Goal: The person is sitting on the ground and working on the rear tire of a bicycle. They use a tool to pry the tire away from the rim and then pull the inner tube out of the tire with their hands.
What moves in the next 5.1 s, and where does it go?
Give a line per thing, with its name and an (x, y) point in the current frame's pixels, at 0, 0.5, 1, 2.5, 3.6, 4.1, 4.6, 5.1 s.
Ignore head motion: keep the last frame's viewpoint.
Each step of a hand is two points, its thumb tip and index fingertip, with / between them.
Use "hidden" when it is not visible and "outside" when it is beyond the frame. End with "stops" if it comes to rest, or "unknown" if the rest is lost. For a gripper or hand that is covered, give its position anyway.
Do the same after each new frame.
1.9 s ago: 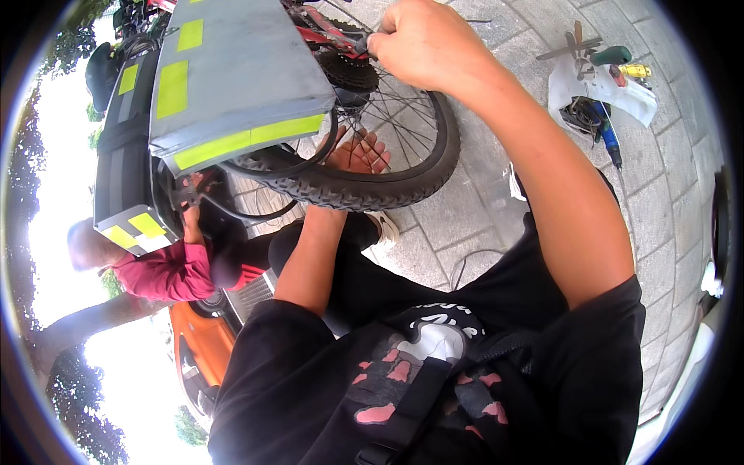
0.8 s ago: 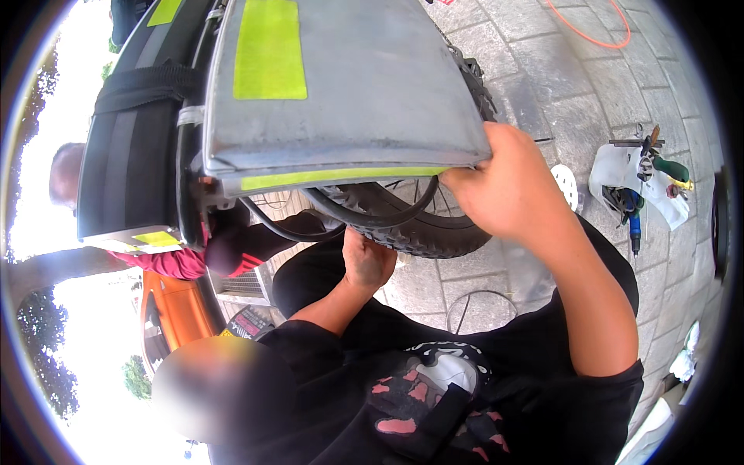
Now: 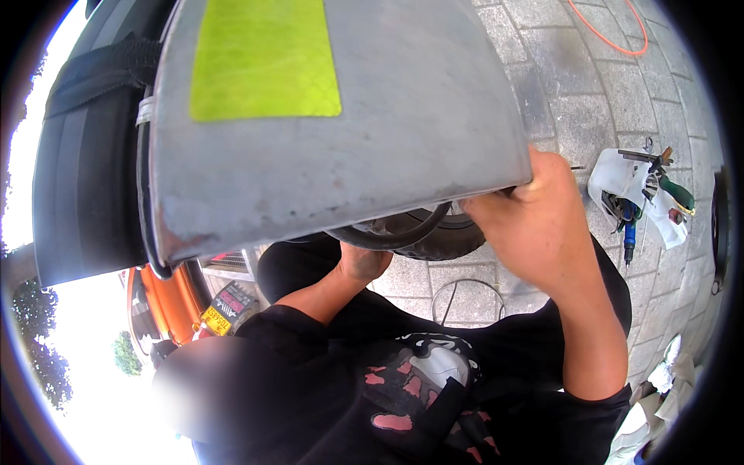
black hex key: (574, 167) (575, 159) hidden (575, 180) (583, 205) (583, 229) (572, 210) (601, 225)
grey pannier with yellow reflective patches: (337, 122) (337, 118) (320, 137) (333, 150) (378, 128) (387, 130) (387, 131) (405, 130)
left hand: (367, 220)/(381, 196) (369, 221)/(381, 200) (355, 220)/(382, 204) (360, 224)/(385, 207) (362, 215)/(387, 207) (363, 222)/(392, 211) (374, 220)/(399, 198) (369, 216)/(393, 209)
right hand: (471, 187)/(472, 177) (469, 188)/(480, 193) (477, 194)/(476, 190) (515, 216)/(476, 185) (528, 247)/(488, 207) (527, 259)/(492, 212) (517, 252)/(476, 209) (511, 249)/(483, 212)

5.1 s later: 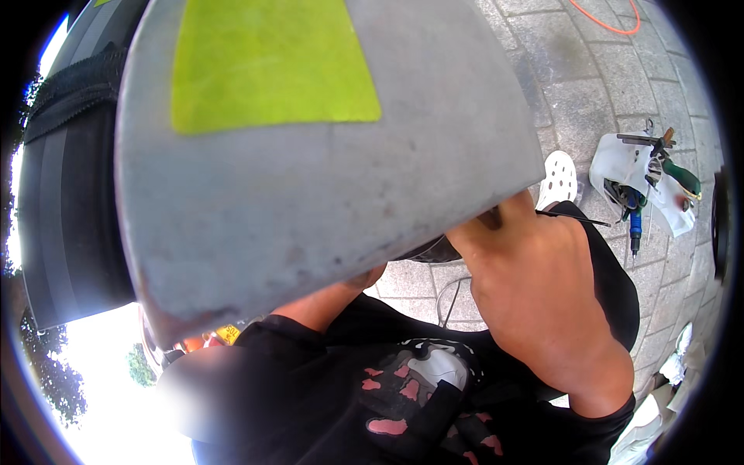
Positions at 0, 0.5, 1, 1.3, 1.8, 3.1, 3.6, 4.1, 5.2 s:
black hex key: (595, 222) (573, 207) (577, 209) (570, 207) (563, 200) (554, 199) stops
grey pannier with yellow reflective patches: (325, 145) (346, 150) (336, 165) (324, 161) (316, 154) (327, 138) (321, 146) (313, 145) (323, 124)
left hand: (355, 222)/(379, 214) (366, 219)/(390, 211) (377, 217)/(398, 208) (387, 213)/(408, 203) (403, 213)/(420, 203) (402, 196)/(422, 196) (414, 188)/(431, 194) (405, 185)/(419, 194) (439, 171)/(443, 189)
right hand: (494, 252)/(461, 214) (504, 248)/(474, 218) (506, 251)/(485, 226) (499, 252)/(472, 223) (486, 249)/(457, 215) (488, 244)/(453, 205) (489, 246)/(461, 218) (490, 247)/(454, 213) (491, 241)/(448, 197)

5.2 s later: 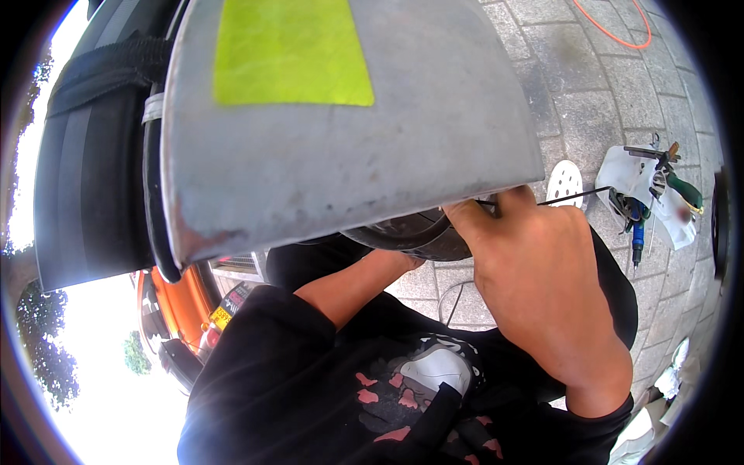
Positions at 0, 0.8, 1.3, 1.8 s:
left hand: (451, 173)/(454, 191) (431, 168)/(437, 186) (442, 169)/(449, 187) (450, 170)/(459, 188)

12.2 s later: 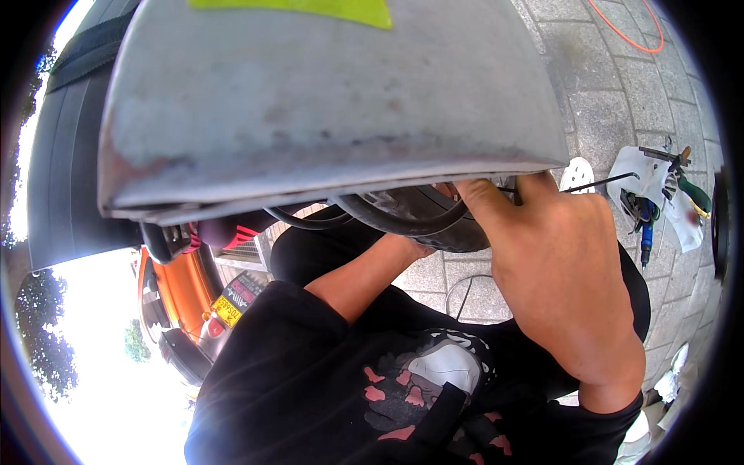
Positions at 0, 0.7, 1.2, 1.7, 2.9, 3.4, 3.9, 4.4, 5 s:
black hex key: (585, 186) (583, 188) (585, 186) (586, 187) (601, 194) (584, 186) stops
grey pannier with yellow reflective patches: (331, 91) (326, 91) (319, 89) (303, 96) (312, 81) (314, 94) (325, 98) (325, 98) (319, 100)
left hand: (453, 176)/(466, 173) (445, 160)/(461, 159) (448, 163)/(465, 164) (450, 167)/(469, 171) (475, 182)/(484, 183) unknown

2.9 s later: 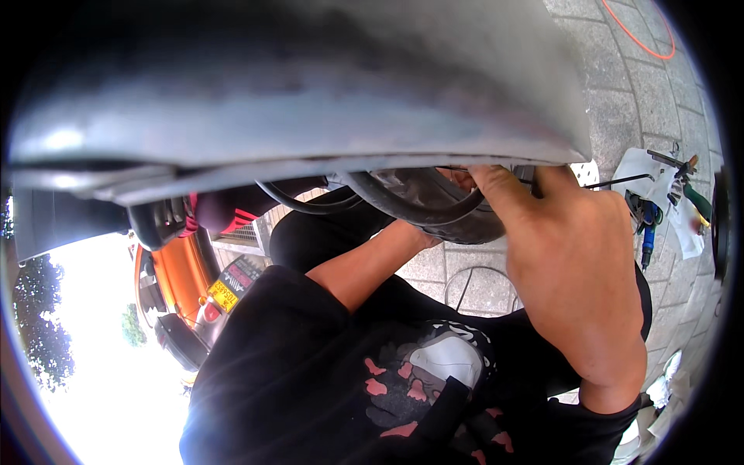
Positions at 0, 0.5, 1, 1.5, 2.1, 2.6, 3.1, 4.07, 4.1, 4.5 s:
black hex key: (604, 184) (587, 176) stops
grey pannier with yellow reflective patches: (308, 72) (310, 85) (322, 89) (321, 89) (315, 91) (315, 88) (317, 86) (326, 87) stops
right hand: (530, 212)/(492, 160) (518, 210)/(482, 167) (518, 217)/(480, 170) (519, 219)/(482, 172) (515, 217)/(479, 169) (521, 217)/(482, 171) (518, 216)/(480, 169) stops

